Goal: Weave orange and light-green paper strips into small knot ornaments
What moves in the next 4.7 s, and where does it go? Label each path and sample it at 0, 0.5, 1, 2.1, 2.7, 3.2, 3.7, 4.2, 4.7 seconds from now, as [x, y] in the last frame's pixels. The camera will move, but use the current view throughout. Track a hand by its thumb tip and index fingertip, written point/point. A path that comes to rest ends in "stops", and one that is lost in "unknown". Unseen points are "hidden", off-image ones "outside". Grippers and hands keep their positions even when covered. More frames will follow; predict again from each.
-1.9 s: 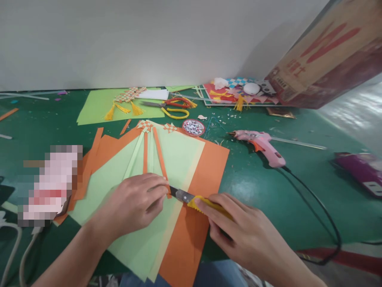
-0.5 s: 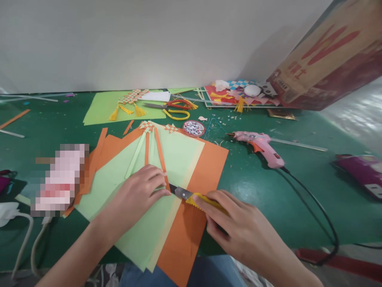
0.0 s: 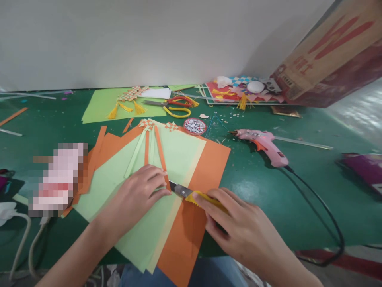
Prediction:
yellow utility knife: [196, 197] [195, 192] [193, 189] [190, 182] [188, 179] [187, 176] [184, 170] [189, 183] [189, 182]
orange paper strip: [162, 159] [163, 159] [162, 159] [162, 159] [162, 159] [161, 159] [161, 159] [165, 173] [165, 172]
left hand: [169, 189]/[166, 190] [168, 188]/[167, 190] [169, 189]/[167, 189] [167, 189]/[168, 174] [171, 182]/[165, 165] [170, 183]/[164, 160] [170, 182]/[164, 160] [174, 182]/[169, 176] [174, 187]/[168, 161]
right hand: [213, 210]/[194, 197] [211, 204]/[192, 191] [209, 201]/[190, 189] [203, 192]/[187, 180] [201, 190]/[184, 177] [199, 185]/[183, 174] [194, 177]/[181, 166] [203, 195]/[186, 181] [202, 193]/[186, 180]

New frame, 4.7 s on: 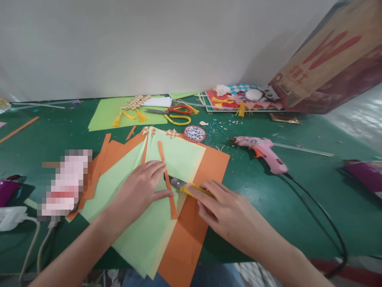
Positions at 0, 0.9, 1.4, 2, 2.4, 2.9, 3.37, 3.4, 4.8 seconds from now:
yellow utility knife: [190, 189] [186, 175] [184, 169] [183, 167] [187, 176] [189, 172] [187, 168] [187, 168] [187, 161]
right hand: [202, 200]/[187, 186] [196, 184]/[182, 173] [192, 178]/[180, 168] [191, 176]/[179, 166] [197, 185]/[181, 175] [199, 181]/[184, 171] [196, 175]/[182, 165] [196, 175]/[182, 165] [197, 166]/[183, 160]

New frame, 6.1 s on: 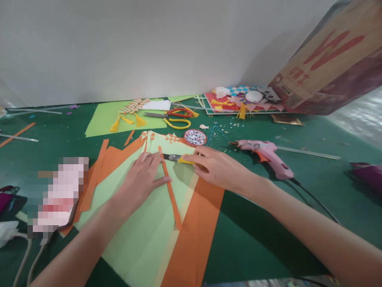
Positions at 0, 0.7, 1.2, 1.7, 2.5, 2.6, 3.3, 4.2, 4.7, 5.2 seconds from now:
yellow utility knife: [186, 160] [183, 155] [180, 149] [180, 148] [187, 152] stops
orange paper strip: [169, 187] [169, 187] [169, 187] [165, 181] [162, 182] [163, 183] [169, 190] [166, 196] stops
orange paper strip: hidden hidden hidden hidden hidden hidden hidden [186, 155] [190, 146] [194, 168]
left hand: [169, 176]/[164, 164] [170, 176]/[164, 165] [170, 176]/[164, 164] [157, 166]/[159, 161] [158, 173]/[162, 170] [163, 183]/[161, 171] [163, 177]/[162, 177] [163, 169]/[167, 177] [164, 167]/[167, 180] [168, 172]/[168, 188]
right hand: [196, 164]/[182, 158] [191, 158]/[179, 153] [188, 153]/[177, 147] [180, 163]/[173, 156] [159, 195]/[159, 173] [163, 187]/[163, 173] [194, 232]/[165, 200] [205, 140]/[201, 143] [233, 113]/[230, 117] [210, 135]/[204, 141]

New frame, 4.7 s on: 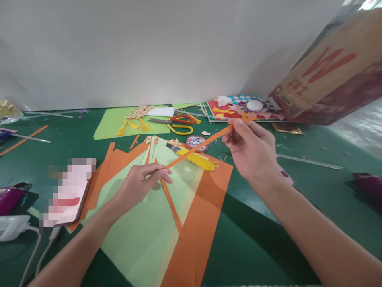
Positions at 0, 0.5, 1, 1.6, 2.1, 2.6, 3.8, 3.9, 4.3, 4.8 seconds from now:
orange paper strip: [192, 151] [195, 171] [178, 174] [176, 181] [176, 181] [181, 178] [176, 181] stops
left hand: [167, 170]/[170, 182] [171, 174]/[171, 190] [172, 177]/[173, 194] [173, 180]/[174, 198] [174, 185]/[175, 195] [175, 182]/[174, 197] [172, 181]/[170, 193] stops
right hand: [232, 121]/[230, 125] [211, 141]/[205, 146] [183, 173]/[166, 169] [179, 174]/[169, 173] [179, 176]/[169, 175] [177, 177]/[174, 177] [177, 180]/[182, 189] [176, 181]/[182, 189] [175, 181]/[185, 189] [176, 180]/[180, 188]

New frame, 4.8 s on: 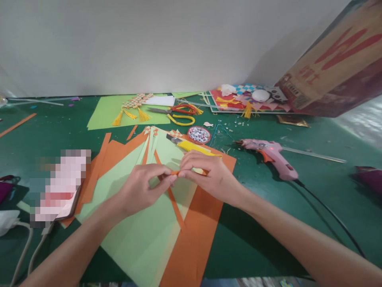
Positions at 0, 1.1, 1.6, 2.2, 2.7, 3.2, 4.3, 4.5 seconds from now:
orange paper strip: [177, 173] [183, 189] [176, 181] [177, 178] [177, 181] stops
left hand: [174, 175]/[170, 188] [168, 186]/[176, 188] [170, 178]/[173, 179] [172, 179]/[165, 194] [173, 182]/[169, 193] [173, 181]/[169, 193] [173, 184]/[174, 191] [174, 183]/[174, 190]
right hand: [178, 173]/[182, 181] [183, 177]/[188, 199] [175, 187]/[184, 195] [172, 183]/[181, 190] [172, 185]/[185, 193] [171, 184]/[186, 193] [173, 189]/[186, 191] [173, 189]/[187, 191]

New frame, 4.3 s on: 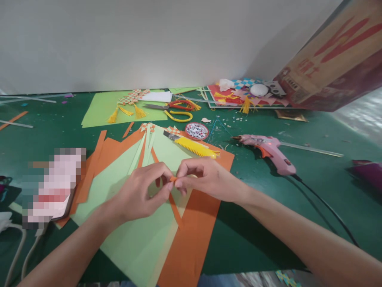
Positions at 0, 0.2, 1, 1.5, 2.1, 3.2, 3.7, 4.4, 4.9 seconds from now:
left hand: [170, 182]/[170, 189] [171, 181]/[171, 188] [171, 179]/[173, 185] [169, 177]/[171, 185] [170, 179]/[172, 186] [170, 179]/[171, 187] [167, 174]/[165, 187] [166, 174]/[162, 186] [162, 167]/[156, 180]

